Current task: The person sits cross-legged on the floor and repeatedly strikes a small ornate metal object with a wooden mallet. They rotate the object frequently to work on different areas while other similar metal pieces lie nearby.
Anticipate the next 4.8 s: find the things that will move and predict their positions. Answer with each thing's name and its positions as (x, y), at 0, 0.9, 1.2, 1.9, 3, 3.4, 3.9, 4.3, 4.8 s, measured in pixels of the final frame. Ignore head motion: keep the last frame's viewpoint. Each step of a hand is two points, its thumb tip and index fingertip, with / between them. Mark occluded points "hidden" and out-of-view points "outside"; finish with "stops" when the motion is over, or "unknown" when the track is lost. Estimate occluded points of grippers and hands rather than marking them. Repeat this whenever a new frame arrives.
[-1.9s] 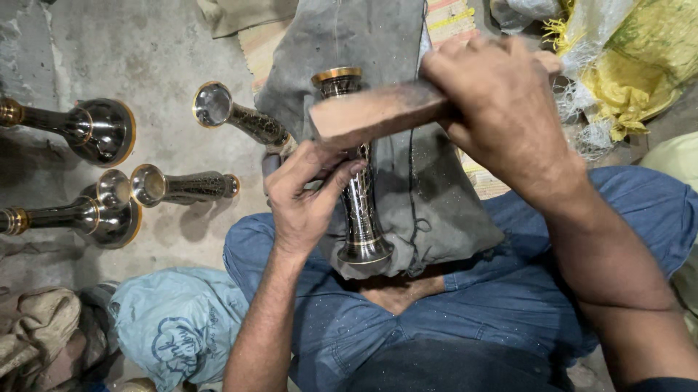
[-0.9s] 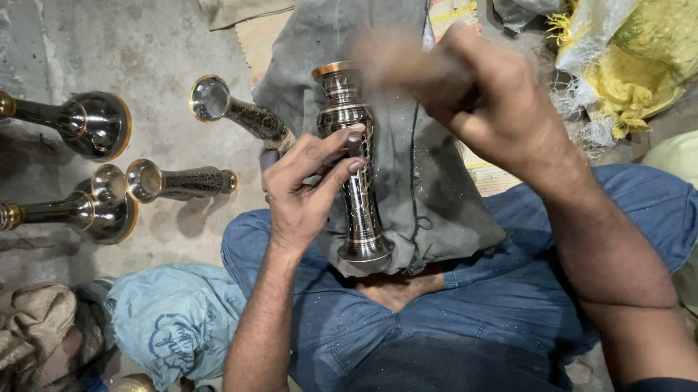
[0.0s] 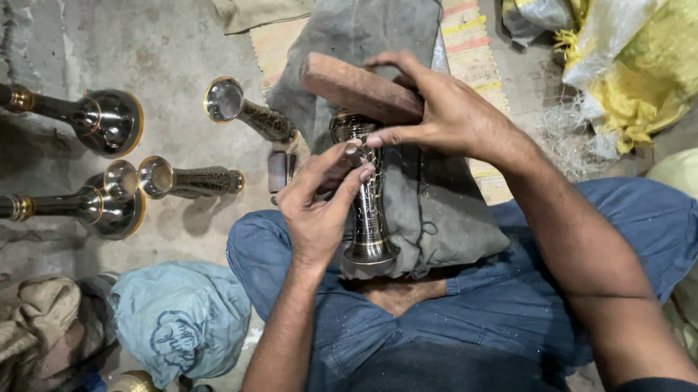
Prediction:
wooden mallet: (387, 98) (453, 110) (444, 105) (435, 108) (430, 81) (430, 93) (418, 123) (442, 105) (448, 108)
left hand: (363, 172)/(348, 146) (371, 176)/(358, 159) (369, 176)/(356, 150) (370, 174)/(357, 150) (373, 174)/(361, 147) (372, 175)/(360, 146) (369, 177)/(361, 157) (364, 169)/(346, 145) (369, 166)/(356, 146)
right hand: (378, 145)/(381, 64) (453, 108)/(458, 76) (439, 116)/(450, 81) (440, 122)/(446, 83) (435, 122)/(443, 87) (437, 125)/(434, 87) (443, 133)/(432, 90) (452, 112)/(440, 73) (455, 105)/(458, 75)

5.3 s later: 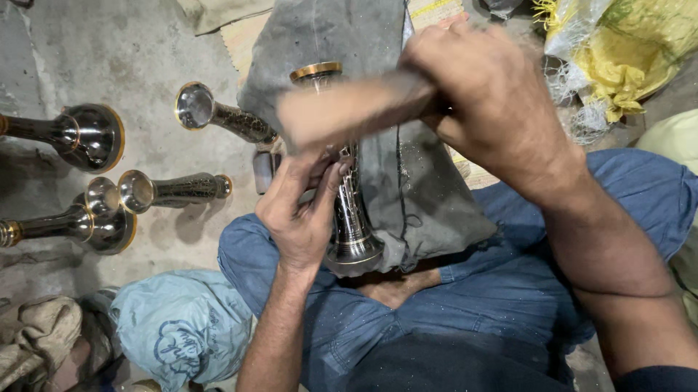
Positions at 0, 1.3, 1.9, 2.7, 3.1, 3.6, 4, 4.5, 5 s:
wooden mallet: (401, 94) (407, 103) (407, 92) (392, 97) (383, 98) (389, 89) (386, 99) (389, 87) (385, 83)
right hand: (408, 106)/(412, 69) (418, 104)/(413, 72) (404, 96)/(413, 64) (394, 109)/(396, 65) (396, 94)/(397, 76) (390, 100)/(390, 67) (398, 103)/(397, 71) (408, 106)/(402, 75) (398, 111)/(404, 74)

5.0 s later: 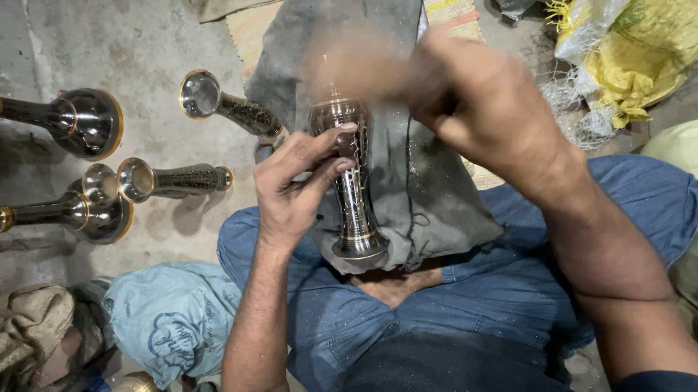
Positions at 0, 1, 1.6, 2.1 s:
wooden mallet: (406, 76) (407, 93) (352, 90) (408, 63)
small metal chisel: (344, 146) (336, 148) (291, 155) (340, 138)
left hand: (347, 165)/(343, 142) (337, 166)/(335, 137) (290, 153)/(271, 127) (353, 161)/(336, 131)
right hand: (416, 106)/(427, 68) (418, 101)/(421, 81) (342, 144)/(343, 42) (406, 97)/(412, 39)

